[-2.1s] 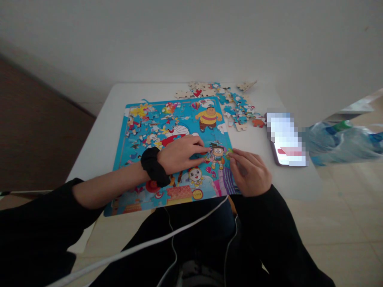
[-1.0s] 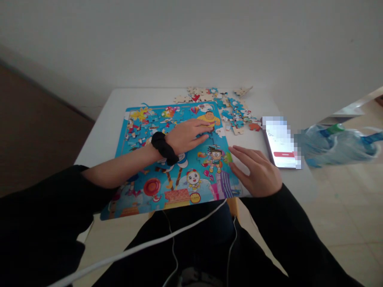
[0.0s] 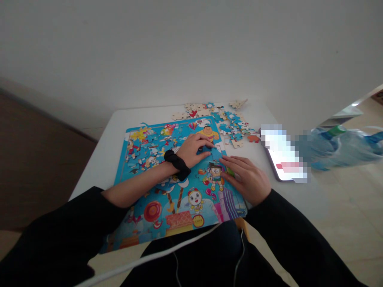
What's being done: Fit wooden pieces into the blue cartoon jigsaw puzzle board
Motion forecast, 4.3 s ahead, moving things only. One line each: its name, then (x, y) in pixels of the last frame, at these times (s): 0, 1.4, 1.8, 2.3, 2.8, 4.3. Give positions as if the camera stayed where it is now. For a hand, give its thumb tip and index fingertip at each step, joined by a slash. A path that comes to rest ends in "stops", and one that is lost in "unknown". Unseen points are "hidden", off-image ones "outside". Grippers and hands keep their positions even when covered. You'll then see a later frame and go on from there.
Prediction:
left hand: (210, 153)/(214, 147) (212, 160)/(214, 152) (206, 179)/(209, 169) (230, 181)/(225, 161) (224, 189)/(224, 184) (220, 187)/(226, 177)
right hand: (223, 173)/(219, 161) (222, 158)/(216, 147) (230, 155)/(223, 146) (227, 170)/(226, 158) (230, 175)/(224, 170) (232, 183)/(226, 174)

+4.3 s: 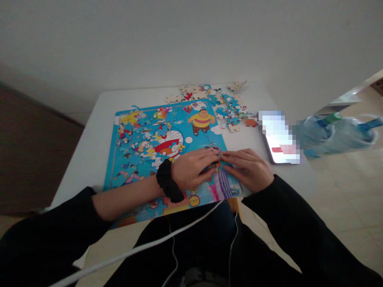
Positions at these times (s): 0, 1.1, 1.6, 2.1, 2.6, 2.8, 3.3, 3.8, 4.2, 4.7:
blue and purple corner puzzle piece: hidden hidden hidden (232, 128) (232, 128) (232, 128) (233, 120) (234, 155) (235, 192) (235, 192)
left hand: (215, 170)/(221, 161) (217, 180)/(222, 168) (215, 176)/(220, 168) (213, 176)/(217, 169) (214, 175)/(220, 167) (214, 175)/(219, 168) (213, 171)/(218, 167) (215, 176)/(216, 171) (212, 174)/(213, 173) (213, 175)/(215, 174)
right hand: (226, 166)/(221, 158) (224, 199)/(222, 182) (222, 184)/(219, 170) (223, 182)/(217, 179) (247, 140)/(239, 129) (237, 121)/(234, 109) (236, 117)/(234, 116) (223, 191)/(215, 184) (220, 230)/(214, 232) (232, 185)/(224, 179)

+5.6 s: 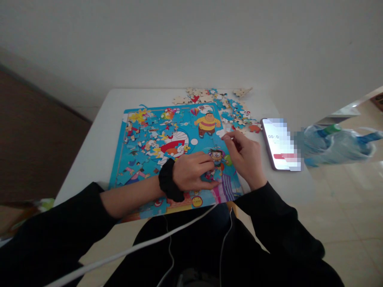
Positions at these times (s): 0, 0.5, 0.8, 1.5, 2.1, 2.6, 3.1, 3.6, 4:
left hand: (221, 183)/(212, 173) (217, 172)/(218, 159) (209, 169)/(217, 159) (214, 171)/(211, 163) (206, 167)/(207, 163) (207, 169)/(210, 163) (178, 153)/(177, 147) (156, 158)/(160, 139) (172, 169)/(182, 151)
right hand: (226, 138)/(224, 142) (225, 156)/(224, 161) (225, 166)/(223, 167) (222, 170)/(221, 165) (223, 170)/(220, 165) (222, 170)/(219, 164) stops

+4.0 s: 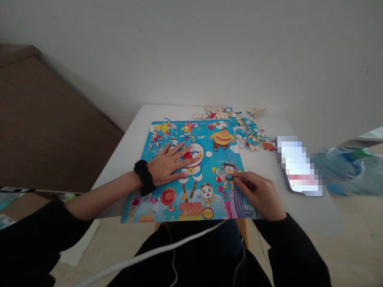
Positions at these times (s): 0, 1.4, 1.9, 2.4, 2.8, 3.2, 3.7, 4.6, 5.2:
white patterned puzzle piece: hidden hidden (250, 124) (210, 138) (183, 152) hidden hidden (180, 154) (180, 154)
pink and blue puzzle piece: (235, 149) (235, 149) (235, 149) (235, 149) (235, 149) (235, 149) (229, 148) (231, 197) (231, 207)

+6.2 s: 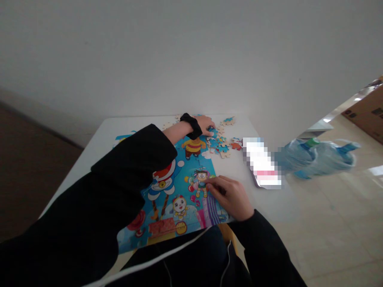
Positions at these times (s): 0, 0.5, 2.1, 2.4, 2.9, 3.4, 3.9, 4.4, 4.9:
pale blue puzzle piece: hidden hidden hidden (194, 154) (195, 187) stops
left hand: (212, 135)/(214, 129) (184, 131)/(186, 129) unknown

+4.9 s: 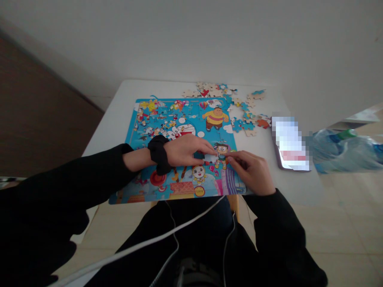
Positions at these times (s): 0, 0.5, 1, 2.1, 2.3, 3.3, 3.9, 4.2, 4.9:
pale blue puzzle piece: (211, 159) (209, 161) (211, 160) (214, 160) (214, 160) (214, 162) (215, 168) (194, 174) (216, 161)
left hand: (208, 163)/(220, 159) (200, 162)/(215, 163) (203, 161)/(217, 161) (156, 174)/(163, 162) (146, 196)/(151, 186) (203, 187)/(206, 176) (215, 177)/(215, 164) (190, 187)/(198, 172) (216, 168)/(221, 159)
right hand: (230, 159)/(224, 156) (230, 160)/(225, 157) (230, 159)/(225, 156) (230, 161)/(226, 157) (229, 161)/(227, 156) (222, 168)/(219, 159) (243, 153)/(238, 153) (243, 153)/(238, 154) (238, 155)/(233, 154)

